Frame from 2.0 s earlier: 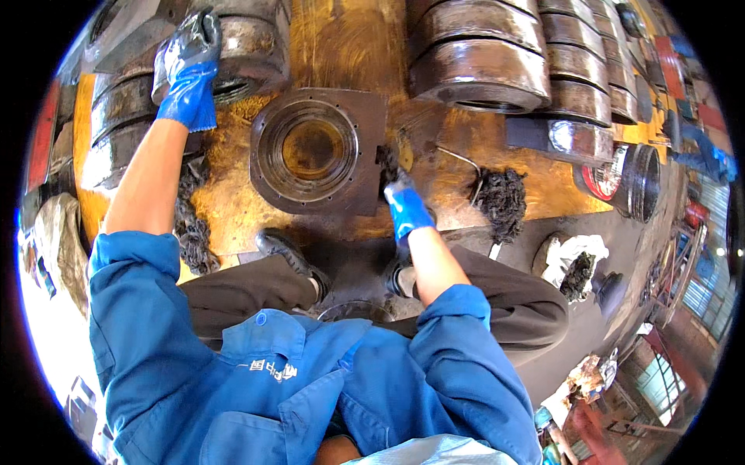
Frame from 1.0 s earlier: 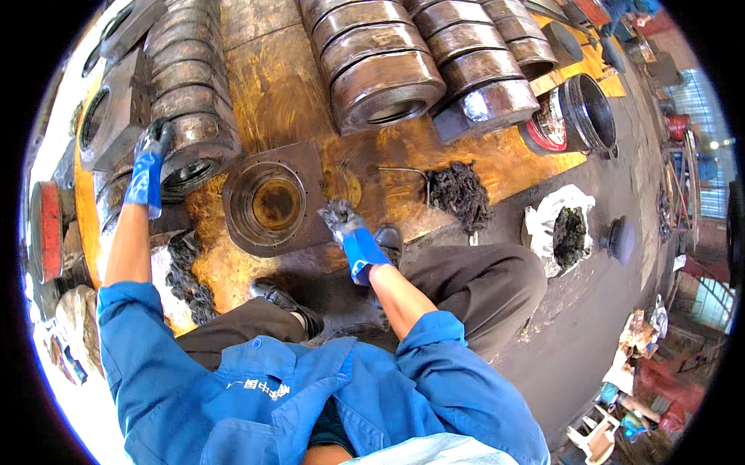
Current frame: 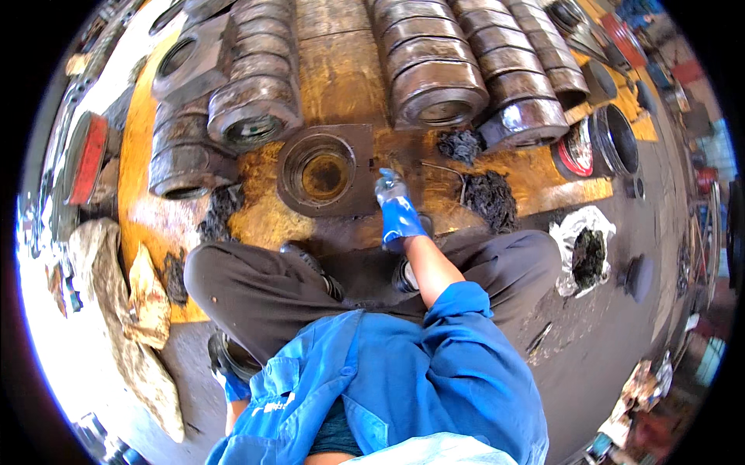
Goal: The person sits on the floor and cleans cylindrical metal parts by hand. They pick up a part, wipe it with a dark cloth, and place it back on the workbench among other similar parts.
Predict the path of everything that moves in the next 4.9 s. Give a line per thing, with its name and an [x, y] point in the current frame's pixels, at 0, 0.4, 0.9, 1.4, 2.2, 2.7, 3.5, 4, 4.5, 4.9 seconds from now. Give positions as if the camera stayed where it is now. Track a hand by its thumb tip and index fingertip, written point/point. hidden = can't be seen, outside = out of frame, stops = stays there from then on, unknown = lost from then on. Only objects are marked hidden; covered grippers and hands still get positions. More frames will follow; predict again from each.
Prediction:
large dark wad of rag: [223, 205] [223, 205] [223, 205] [201, 233] [208, 230] [163, 208] [204, 121] [296, 184] stops
left hand: [221, 359]/[226, 355] [208, 350]/[209, 346] [228, 315]/[214, 318] [204, 250]/[194, 250] [190, 236]/[194, 235] [123, 225]/[138, 218] [143, 103]/[160, 82] [237, 166]/[249, 158] [212, 162]/[221, 145] [246, 156]/[247, 153]
right hand: [359, 184]/[359, 175] [338, 217]/[337, 213] [347, 215]/[345, 211] [347, 207]/[347, 210] [346, 214]/[350, 216] [333, 227]/[334, 219] [341, 212]/[341, 209] [346, 214]/[346, 212] [332, 145]/[331, 139] [386, 70]/[392, 57]

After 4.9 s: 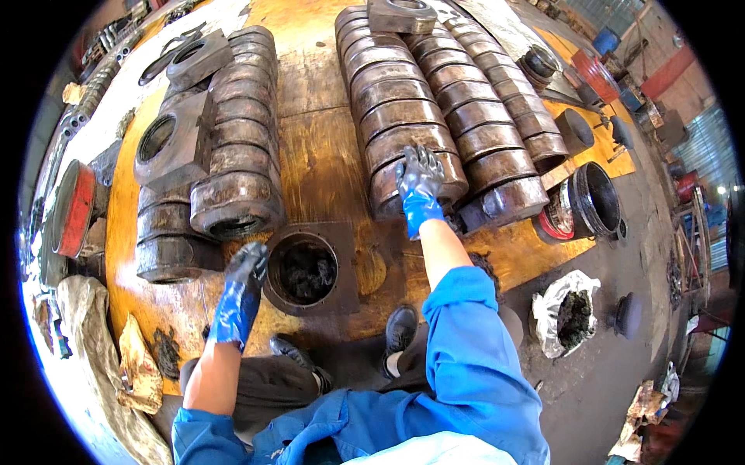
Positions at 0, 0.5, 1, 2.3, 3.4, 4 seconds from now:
large dark wad of rag: [306, 273] [319, 266] [304, 265] [327, 281] [315, 253] [287, 262]
left hand: [256, 249]/[257, 244] [323, 281]/[319, 275] [312, 284]/[306, 267] [324, 285]/[328, 279] [313, 285]/[311, 282] [322, 299]/[317, 294]
right hand: [403, 164]/[410, 149] [421, 157]/[426, 158] [410, 150]/[414, 146] [416, 151]/[421, 146] stops

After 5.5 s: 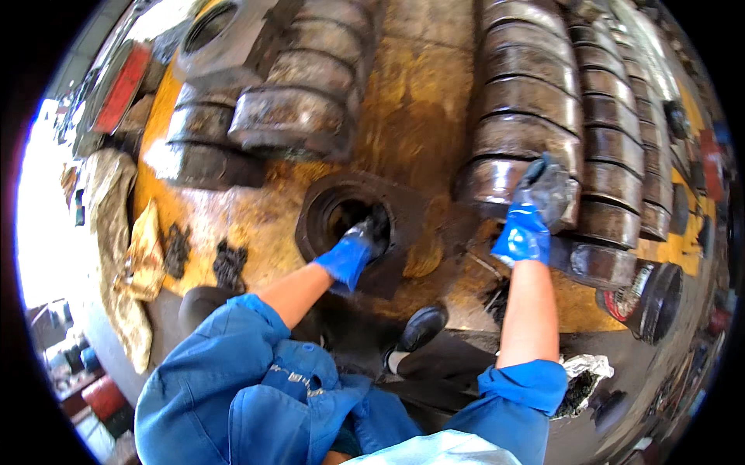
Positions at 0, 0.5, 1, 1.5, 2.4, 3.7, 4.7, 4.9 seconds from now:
large dark wad of rag: [377, 223] [338, 202] [365, 245] [379, 224] [364, 208] [402, 214] [348, 180] [319, 193]
left hand: [386, 235]/[385, 215] [336, 203]/[346, 195] [367, 250]/[370, 250] [381, 237]/[387, 234] [364, 218]/[372, 211] [407, 227]/[417, 218] [354, 191]/[363, 180] [321, 210]/[325, 198]

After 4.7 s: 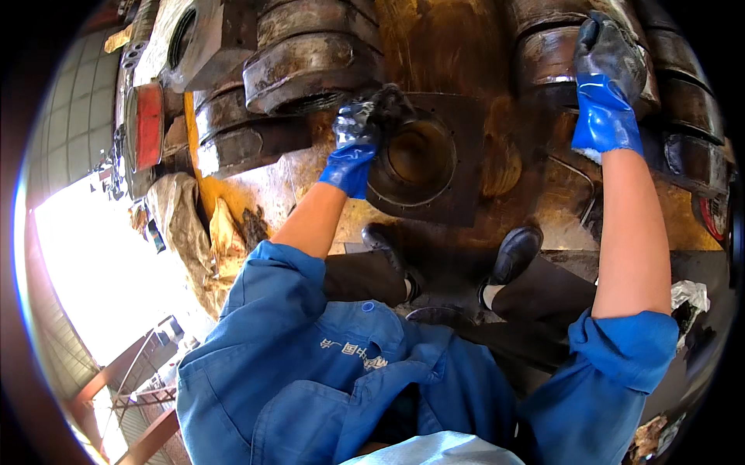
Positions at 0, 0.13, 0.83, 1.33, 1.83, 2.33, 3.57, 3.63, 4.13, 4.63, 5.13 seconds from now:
large dark wad of rag: [384, 107] [359, 132] [412, 186] [471, 198] [385, 136] [434, 165] [458, 191] [459, 189] [464, 104] [495, 165] [485, 187]
left hand: [395, 116]/[400, 102] [368, 148]/[368, 134] [421, 250]/[419, 243] [482, 209]/[497, 199] [388, 171]/[395, 158] [441, 171]/[450, 157] [471, 189]/[479, 177] [470, 200]/[480, 188] [505, 143]/[504, 128] [509, 217]/[511, 202] [478, 207]/[494, 218]
right hand: [590, 22]/[595, 12] [584, 20]/[590, 11] [594, 25]/[598, 30] [589, 20]/[597, 28] [588, 20]/[597, 28] [595, 24]/[602, 23] [590, 20]/[591, 28] stops

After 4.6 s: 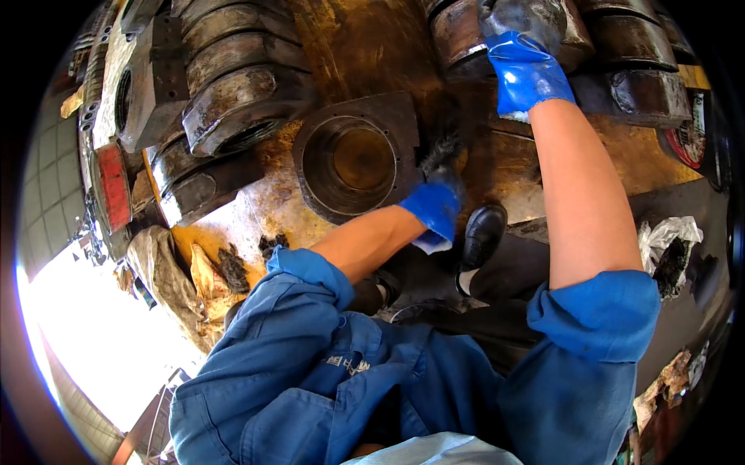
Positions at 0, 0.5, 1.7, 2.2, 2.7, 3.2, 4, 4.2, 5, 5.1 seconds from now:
metal bearing housing with round bore: [356, 157] [356, 157] [356, 157] [356, 157] [356, 157] [383, 161] [477, 128] [477, 124] [466, 126] [464, 126]
large dark wad of rag: [442, 153] [433, 178] [266, 161] [271, 170] stops
left hand: [469, 202]/[468, 186] [431, 199]/[452, 206] [287, 183]/[281, 183] [299, 175]/[301, 176] [295, 178]/[307, 173] [318, 207]/[322, 187] [390, 155]/[398, 158] [398, 157]/[405, 158] [415, 97]/[440, 96] [416, 96]/[441, 95]
right hand: outside outside outside outside outside outside [513, 140]/[513, 114] [484, 143]/[487, 126] [499, 173]/[491, 162] [495, 169]/[483, 159]

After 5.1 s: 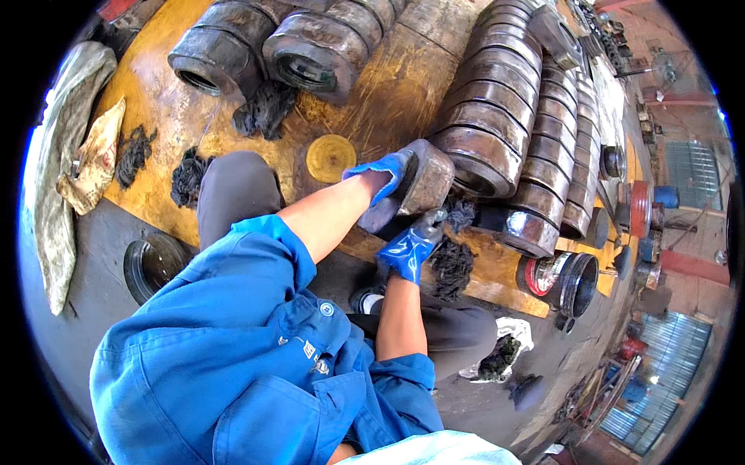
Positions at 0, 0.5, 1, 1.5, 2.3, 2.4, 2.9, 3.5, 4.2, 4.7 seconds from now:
metal bearing housing with round bore: [411, 186] [399, 178] [353, 162] [367, 162] [376, 172] [375, 172] [376, 165] [379, 172] [373, 166] [366, 162]
small dark wad of rag: [459, 213] [459, 213] [459, 213] [459, 213] [451, 206] [446, 207] [450, 182] [406, 151] [412, 157] [429, 167]
left hand: [415, 149]/[425, 159] [385, 149]/[398, 154] [339, 172]/[355, 175] [335, 129]/[326, 119] [377, 136]/[379, 123] [376, 138]/[380, 123] [381, 131]/[383, 118] [369, 120]/[371, 110] [360, 116]/[362, 107] [364, 119]/[362, 111]
right hand: [438, 207]/[429, 202] [437, 192]/[419, 194] [415, 138]/[414, 137] [428, 168]/[427, 160] [441, 199]/[449, 195] [440, 197]/[445, 193] [452, 188]/[460, 178] [379, 151]/[390, 140] [386, 152]/[394, 139] [420, 167]/[421, 164]

